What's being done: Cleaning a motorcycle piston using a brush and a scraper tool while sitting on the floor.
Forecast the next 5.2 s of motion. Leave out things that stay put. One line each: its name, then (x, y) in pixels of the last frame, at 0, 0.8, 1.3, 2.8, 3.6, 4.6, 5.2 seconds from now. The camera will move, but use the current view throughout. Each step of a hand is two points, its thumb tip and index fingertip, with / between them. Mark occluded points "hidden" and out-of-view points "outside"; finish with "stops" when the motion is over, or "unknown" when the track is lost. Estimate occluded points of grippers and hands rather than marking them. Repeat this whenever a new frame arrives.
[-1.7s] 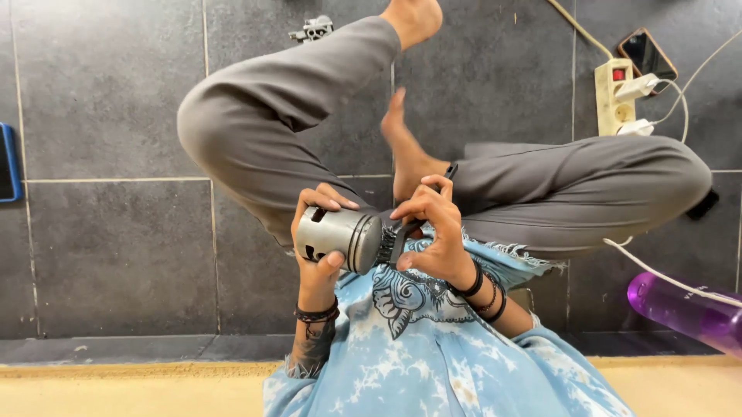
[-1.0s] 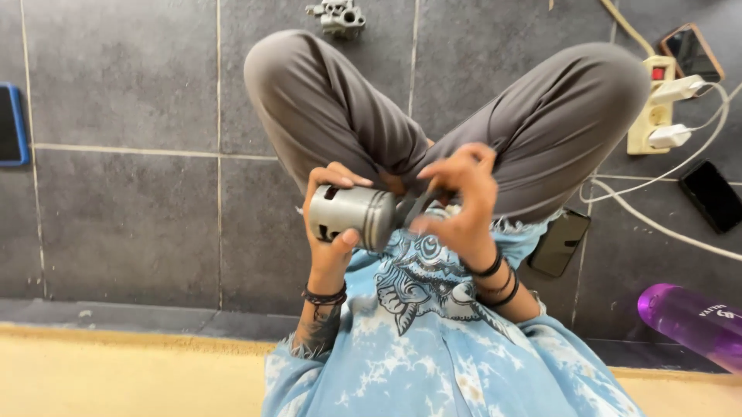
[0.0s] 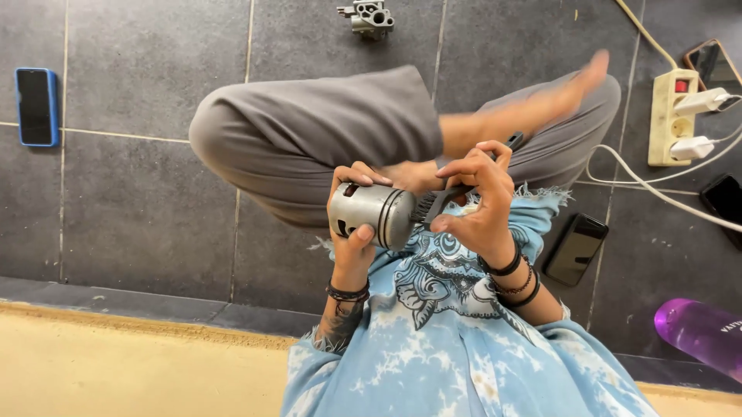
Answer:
silver metal piston: (372, 214) (372, 207) (367, 203) (387, 206) (400, 218) (399, 225) (398, 216)
black-handled cleaning brush: (453, 191) (443, 198) (431, 223) (465, 177) (475, 201) (480, 201) (466, 223)
left hand: (372, 234)/(367, 189) (364, 221)/(364, 180) (356, 218)/(355, 178) (391, 225)/(376, 179) (416, 242)/(398, 191) (418, 258)/(399, 197) (415, 232)/(397, 188)
right hand: (426, 237)/(439, 174) (407, 254)/(421, 189) (397, 273)/(410, 211) (432, 233)/(449, 168) (452, 268)/(464, 192) (461, 259)/(470, 188) (448, 275)/(457, 209)

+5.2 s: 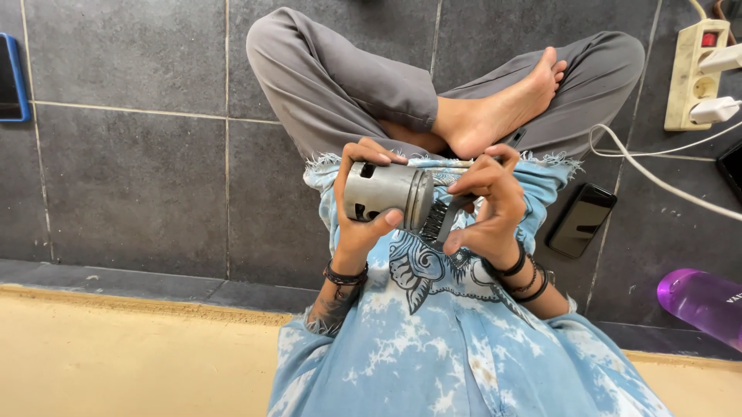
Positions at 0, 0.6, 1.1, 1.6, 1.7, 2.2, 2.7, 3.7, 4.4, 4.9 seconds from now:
silver metal piston: (388, 196) (392, 194) (408, 198) (394, 191) (401, 195) (398, 194) (401, 203) (397, 195) (381, 185) (374, 194)
black-handled cleaning brush: (461, 202) (479, 173) (484, 182) (468, 196) (482, 185) (482, 185) (489, 170) (480, 182) (457, 193) (453, 198)
left hand: (406, 213)/(387, 165) (413, 218)/(389, 161) (432, 218)/(415, 166) (411, 207)/(392, 160) (421, 212)/(398, 162) (421, 210)/(395, 162) (423, 219)/(399, 167) (413, 220)/(398, 165) (401, 206)/(382, 155) (384, 217)/(374, 159)
right hand: (442, 257)/(452, 186) (446, 238)/(467, 179) (466, 232)/(481, 160) (445, 251)/(465, 188) (460, 242)/(477, 171) (461, 237)/(477, 168) (468, 215)/(488, 147) (455, 248)/(472, 166) (430, 252)/(459, 170) (441, 253)/(446, 187)

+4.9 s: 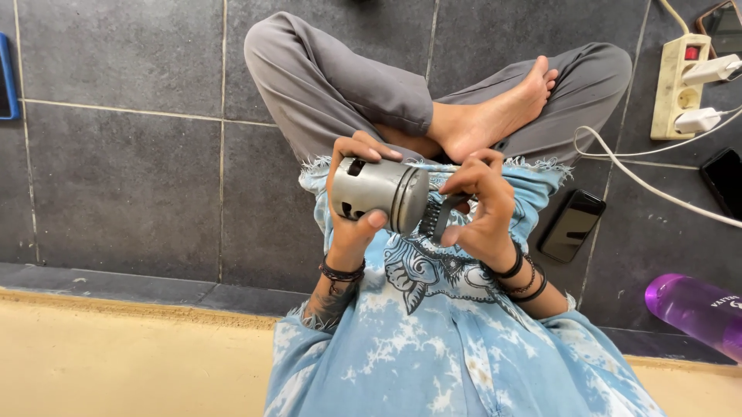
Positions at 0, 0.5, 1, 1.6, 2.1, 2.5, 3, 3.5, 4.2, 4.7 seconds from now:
silver metal piston: (379, 195) (392, 188) (392, 187) (382, 189) (393, 195) (397, 196) (386, 185) (382, 182) (378, 186) (384, 177)
black-handled cleaning brush: (454, 202) (464, 180) (464, 189) (452, 195) (464, 189) (467, 188) (452, 205) (445, 175) (442, 167) (442, 193)
left hand: (390, 218)/(379, 161) (415, 217)/(386, 157) (416, 224)/(386, 158) (396, 214)/(371, 159) (410, 226)/(385, 162) (422, 228)/(395, 165) (411, 211)/(382, 159) (402, 193)/(375, 156) (394, 202)/(379, 155) (393, 195)/(379, 151)
right hand: (442, 256)/(447, 191) (477, 184)/(468, 169) (477, 198)/(465, 180) (457, 204)/(453, 182) (477, 195)/(469, 177) (479, 191)/(477, 173) (456, 204)/(458, 192) (449, 178)/(448, 168) (453, 173)/(447, 160) (447, 191)/(441, 182)

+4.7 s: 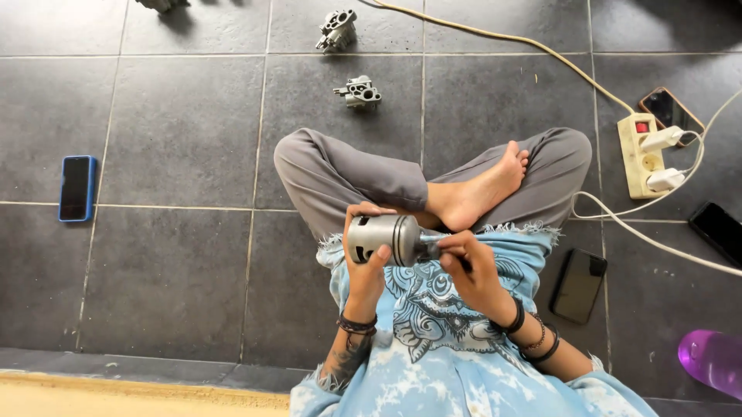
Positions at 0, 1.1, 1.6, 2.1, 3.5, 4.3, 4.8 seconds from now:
silver metal piston: (384, 240) (387, 236) (387, 224) (381, 246) (467, 221) (471, 239) (475, 240)
black-handled cleaning brush: (439, 251) (454, 238) (445, 237) (443, 216) (519, 233) (529, 231) (531, 252)
left hand: (391, 254)/(379, 219) (393, 249)/(380, 211) (394, 227)/(384, 195) (394, 254)/(381, 215) (462, 229)/(454, 183) (473, 276)/(470, 200) (481, 289)/(472, 204)
right hand: (443, 249)/(437, 242) (457, 236)/(451, 230) (445, 238)/(446, 227) (452, 221)/(441, 212) (515, 256)/(516, 220) (528, 258)/(521, 220) (534, 281)/(523, 234)

